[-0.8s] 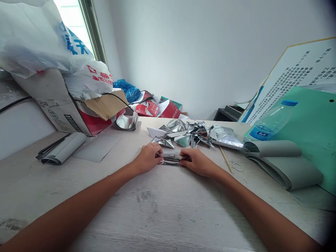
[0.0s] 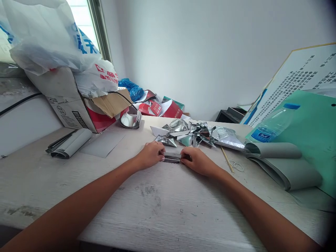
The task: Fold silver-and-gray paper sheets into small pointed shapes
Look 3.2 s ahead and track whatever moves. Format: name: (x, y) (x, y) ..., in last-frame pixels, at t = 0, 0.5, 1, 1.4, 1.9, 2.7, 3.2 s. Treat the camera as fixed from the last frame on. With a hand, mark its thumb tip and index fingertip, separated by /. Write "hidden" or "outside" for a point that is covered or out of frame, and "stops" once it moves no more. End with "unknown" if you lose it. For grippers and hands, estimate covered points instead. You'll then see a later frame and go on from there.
silver-and-gray paper sheet: (172, 156) (172, 155) (172, 155) (172, 157) (171, 160) (168, 162) (173, 174)
left hand: (162, 157)/(163, 157) (159, 157)/(162, 159) (158, 158)/(161, 159) (155, 158)/(159, 161) (155, 157)/(161, 161) (169, 169)/(171, 162) (171, 178)/(172, 159)
right hand: (183, 161)/(183, 161) (184, 161)/(184, 162) (185, 162)/(184, 165) (187, 165)/(183, 169) (184, 170)/(180, 172) (173, 188)/(169, 187) (177, 167)/(167, 164)

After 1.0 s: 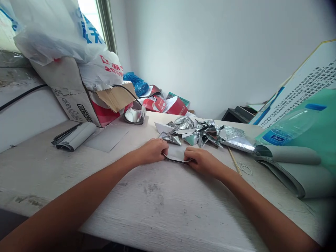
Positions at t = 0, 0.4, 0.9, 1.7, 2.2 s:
silver-and-gray paper sheet: (176, 153) (176, 155) (176, 158) (173, 160) (177, 172)
left hand: (161, 155)/(165, 157) (159, 156)/(163, 159) (159, 154)/(165, 159) (173, 167)/(176, 160) (175, 176)/(176, 157)
right hand: (190, 160)/(188, 164) (192, 164)/(187, 168) (189, 169)/(185, 171) (178, 187)/(173, 186) (181, 165)/(171, 162)

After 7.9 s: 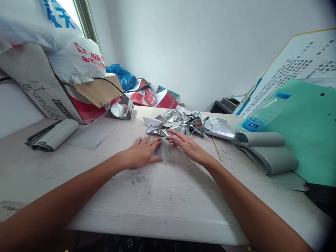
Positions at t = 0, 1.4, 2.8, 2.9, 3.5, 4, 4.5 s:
left hand: (162, 159)/(163, 143) (155, 153)/(162, 143) (157, 154)/(160, 142) stops
right hand: (171, 136)/(165, 130) (163, 154)/(161, 148) (161, 157)/(155, 147) (161, 157)/(154, 147) (165, 157)/(154, 146) (165, 157)/(156, 143) (165, 157)/(156, 142)

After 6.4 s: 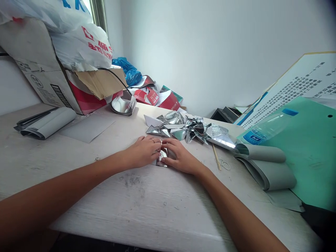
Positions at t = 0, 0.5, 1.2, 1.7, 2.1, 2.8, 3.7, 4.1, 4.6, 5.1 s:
left hand: (160, 152)/(160, 152) (161, 154)/(160, 156) (159, 155)/(161, 156) (158, 154)/(161, 154) (158, 153)/(161, 153) (160, 157)/(162, 152) (161, 159)/(161, 154) stops
right hand: (162, 159)/(158, 149) (161, 160)/(160, 152) (162, 159)/(159, 151) (160, 160)/(161, 153) (161, 159)/(160, 154) (163, 159)/(159, 152) (164, 159)/(159, 152) (165, 158)/(161, 153) (169, 155)/(164, 153) (171, 155)/(167, 155)

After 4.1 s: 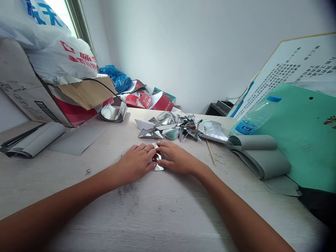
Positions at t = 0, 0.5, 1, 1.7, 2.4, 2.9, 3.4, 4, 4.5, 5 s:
right hand: (158, 161)/(153, 156) (162, 157)/(157, 156) (164, 157)/(160, 157) (167, 156)/(167, 158) (165, 156)/(163, 157) (164, 155)/(162, 156) (162, 160)/(162, 153) (164, 168)/(161, 151) (163, 169)/(159, 153) (161, 169)/(158, 150)

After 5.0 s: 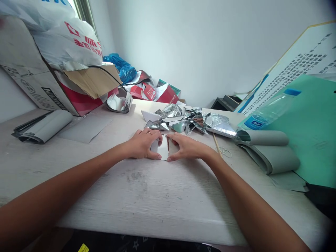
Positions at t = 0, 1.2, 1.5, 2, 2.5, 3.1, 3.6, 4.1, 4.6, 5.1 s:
silver-and-gray paper sheet: (163, 148) (161, 151) (160, 155) (159, 159) (158, 158) (161, 156) (159, 157) stops
left hand: (160, 158)/(159, 146) (156, 146)/(155, 146) (154, 146)/(149, 150) (157, 157)/(160, 154) (158, 159)/(157, 152) (158, 155)/(157, 149) (157, 155)/(160, 156) (157, 155)/(157, 155) (157, 155)/(156, 154) (157, 154)/(158, 152)
right hand: (168, 160)/(165, 142) (166, 157)/(161, 150) (168, 159)/(165, 149) (170, 157)/(171, 151) (170, 157)/(171, 153) (167, 153)/(171, 152) (168, 150)/(170, 147) (171, 152)/(172, 152) (172, 151)/(171, 152) (174, 152)/(173, 155)

